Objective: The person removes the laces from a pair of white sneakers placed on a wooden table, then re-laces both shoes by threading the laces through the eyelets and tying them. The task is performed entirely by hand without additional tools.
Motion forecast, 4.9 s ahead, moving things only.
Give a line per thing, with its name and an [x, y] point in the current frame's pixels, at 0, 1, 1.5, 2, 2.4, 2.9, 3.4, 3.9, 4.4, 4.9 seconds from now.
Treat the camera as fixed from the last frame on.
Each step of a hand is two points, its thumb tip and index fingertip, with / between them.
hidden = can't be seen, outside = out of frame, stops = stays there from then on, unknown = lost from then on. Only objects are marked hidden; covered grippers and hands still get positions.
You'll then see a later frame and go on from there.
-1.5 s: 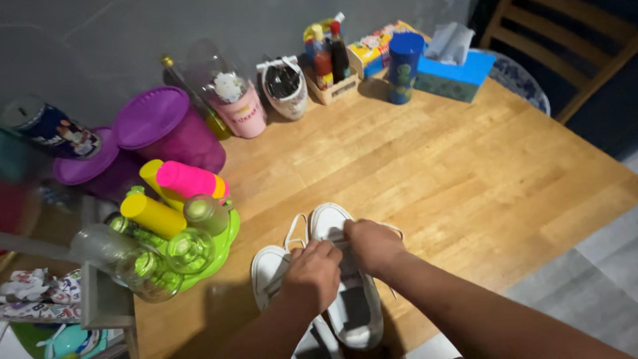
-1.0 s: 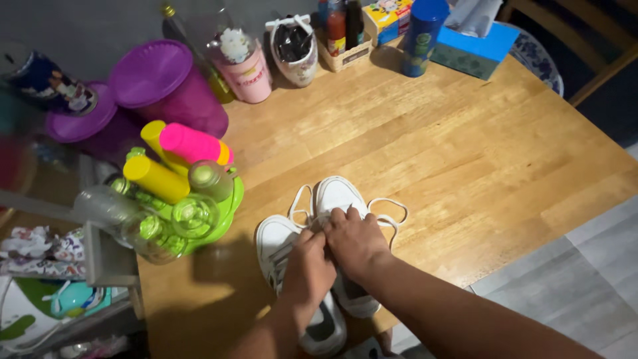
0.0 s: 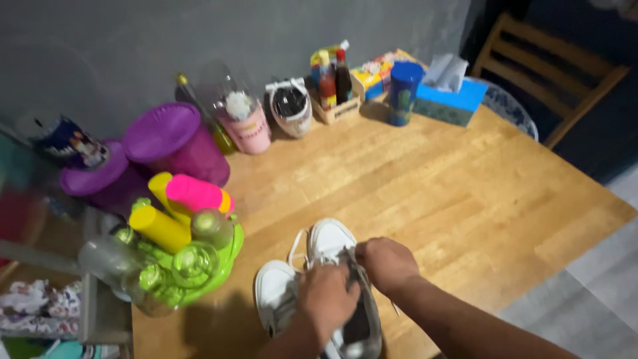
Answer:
white shoelace: [334, 257] [346, 256] [356, 252] [346, 255] [352, 248] [335, 251] [345, 248] [341, 252] [357, 252] [354, 255]
left hand: [356, 288]/[343, 285] [364, 277]/[356, 266] [351, 257]/[341, 255] [314, 225]/[303, 215] [369, 275]/[354, 266] [367, 278]/[357, 271] [369, 277]/[354, 273] [368, 277]/[351, 259] [371, 277]/[354, 258] [340, 253]/[330, 236]
right hand: [362, 259]/[360, 261] [362, 258]/[371, 258] [373, 241]/[376, 250] [368, 256]/[368, 254] [398, 203]/[395, 209] [371, 271]/[353, 248] [369, 256]/[368, 250] [366, 250]/[355, 224] [374, 244]/[376, 241] [380, 238]/[382, 240]

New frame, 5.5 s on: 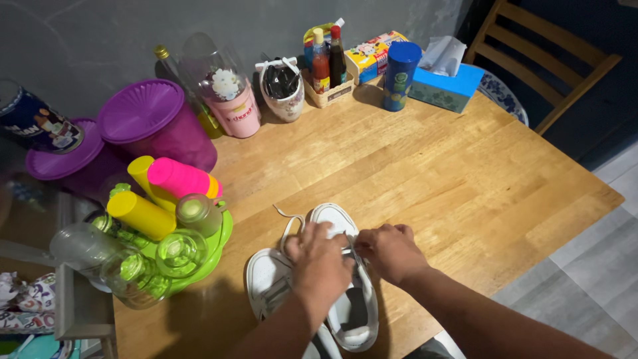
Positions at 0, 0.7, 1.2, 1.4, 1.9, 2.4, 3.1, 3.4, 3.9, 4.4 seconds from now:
white shoelace: [349, 242] [343, 239] [365, 247] [348, 241] [326, 243] [325, 245] [328, 241] [328, 242] [336, 240] [327, 244]
left hand: [351, 260]/[347, 240] [343, 262]/[345, 258] [330, 266]/[339, 248] [326, 247]/[320, 243] [318, 255]/[313, 251] [313, 258]/[305, 244] [320, 248]/[316, 240] [319, 249]/[309, 235] [319, 247]/[326, 233] [313, 248]/[316, 245]
right hand: [359, 251]/[358, 249] [357, 251]/[351, 247] [438, 172]/[443, 172] [376, 207]/[377, 205] [337, 264]/[329, 254] [338, 283]/[323, 261] [343, 282]/[327, 255] [344, 283]/[326, 255] [363, 283]/[326, 250] [366, 286]/[327, 250]

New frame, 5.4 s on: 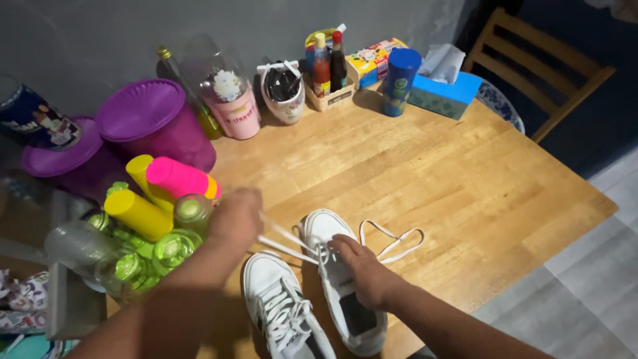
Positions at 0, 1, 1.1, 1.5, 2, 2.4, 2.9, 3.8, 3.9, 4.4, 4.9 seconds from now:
white sneaker: [345, 282] [353, 275] [350, 269] [348, 281] stops
white shoelace: [311, 251] [304, 233] [300, 214] [293, 217] [324, 248] [333, 243] [338, 244] [321, 249] [322, 250] [330, 248] [305, 250]
left hand: [259, 208]/[256, 202] [223, 136]/[224, 132] [221, 112]/[221, 126] [223, 113]/[213, 113] [325, 241]/[314, 221] [331, 266]/[337, 249] [321, 262]/[325, 251] [293, 244]/[294, 241] [301, 253]/[293, 232] [311, 246]/[316, 244] [267, 247]/[269, 234]
right hand: [366, 284]/[330, 243] [379, 279]/[341, 236] [375, 278]/[338, 232] [374, 281]/[333, 235] [356, 260]/[336, 234] [357, 270]/[338, 242] [355, 256]/[356, 241] [360, 256]/[352, 239] [359, 260]/[345, 235] [356, 253]/[354, 239] [356, 256]/[353, 243]

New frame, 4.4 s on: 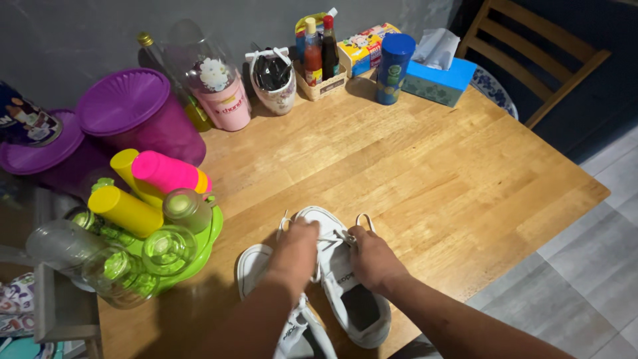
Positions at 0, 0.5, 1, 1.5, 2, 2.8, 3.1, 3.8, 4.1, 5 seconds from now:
white shoelace: [327, 240] [301, 244] [325, 239] [295, 237] [296, 235] [304, 247] [284, 250] [298, 239] [305, 238] [315, 240]
left hand: [307, 239]/[312, 237] [263, 241]/[264, 228] [312, 226]/[316, 223] [228, 226]/[207, 217] [314, 238]/[323, 234] [299, 250]/[304, 247] [329, 264]/[324, 262] [290, 243]/[271, 226] [315, 262]/[308, 242] [308, 260]/[305, 242]
right hand: [353, 246]/[351, 232] [353, 249]/[350, 235] [356, 248]/[352, 233] [358, 245]/[348, 229] [357, 247]/[347, 228] [352, 251]/[337, 236] [342, 254]/[346, 236] [341, 257]/[325, 232] [336, 258]/[325, 246] [346, 223]/[338, 229]

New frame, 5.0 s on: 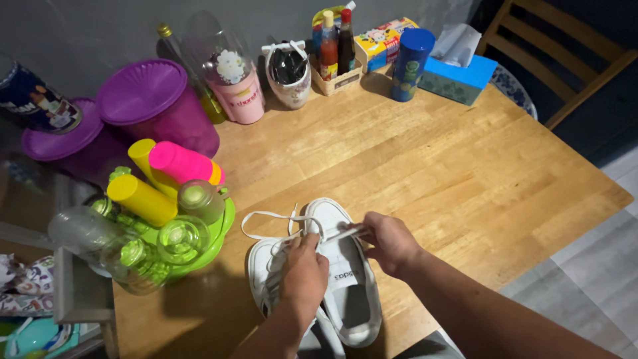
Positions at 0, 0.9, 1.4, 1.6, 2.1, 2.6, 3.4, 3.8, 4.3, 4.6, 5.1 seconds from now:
white shoelace: [327, 235] [340, 236] [321, 229] [328, 227] [317, 227] [351, 238] [354, 239] [349, 238] [344, 245] stops
left hand: [319, 255]/[317, 237] [318, 257]/[316, 236] [317, 257]/[317, 238] [317, 257]/[316, 237] [317, 258]/[317, 242] [316, 255]/[315, 233] [326, 251]/[335, 240] [323, 237]/[323, 227] [311, 227]/[303, 230] [320, 244]/[322, 240] [325, 254]/[328, 247]
right hand: [358, 220]/[350, 226] [402, 210]/[398, 206] [336, 253]/[331, 246] [359, 213]/[361, 198] [326, 256]/[319, 241] [421, 187]/[431, 181] [356, 258]/[360, 240] [344, 260]/[353, 258] [344, 237]/[348, 236] [351, 233]/[352, 238] [347, 232]/[355, 237]

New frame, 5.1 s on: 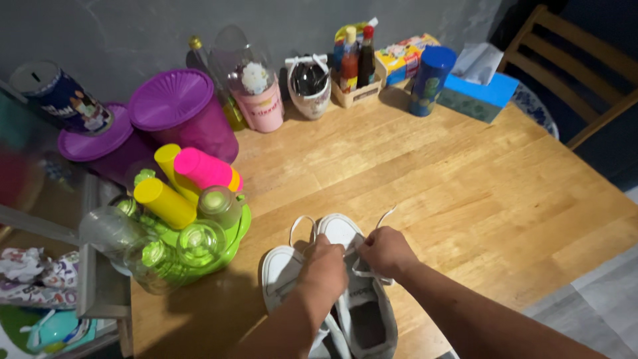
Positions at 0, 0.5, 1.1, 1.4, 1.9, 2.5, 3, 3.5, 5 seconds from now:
white sneaker: [358, 288] [355, 289] [367, 292] [373, 289] [376, 291] [371, 291] [372, 290] [373, 290] [363, 295]
white shoelace: [355, 255] [343, 244] [353, 248] [347, 241] [345, 246] [367, 256] [376, 254] [383, 255] [374, 240]
left hand: [338, 268]/[340, 261] [335, 251]/[341, 243] [330, 249]/[326, 229] [349, 259]/[352, 238] [388, 274]/[341, 222] [353, 248]/[346, 243] [369, 274]/[355, 245] [347, 273]/[354, 254] [338, 276]/[341, 253]
right hand: [360, 247]/[368, 252] [356, 267]/[350, 242] [383, 277]/[377, 255] [358, 255]/[351, 242] [351, 247]/[363, 257] [368, 250]/[373, 255] [375, 237]/[387, 231] [387, 242]/[385, 251] [407, 161]/[402, 162]

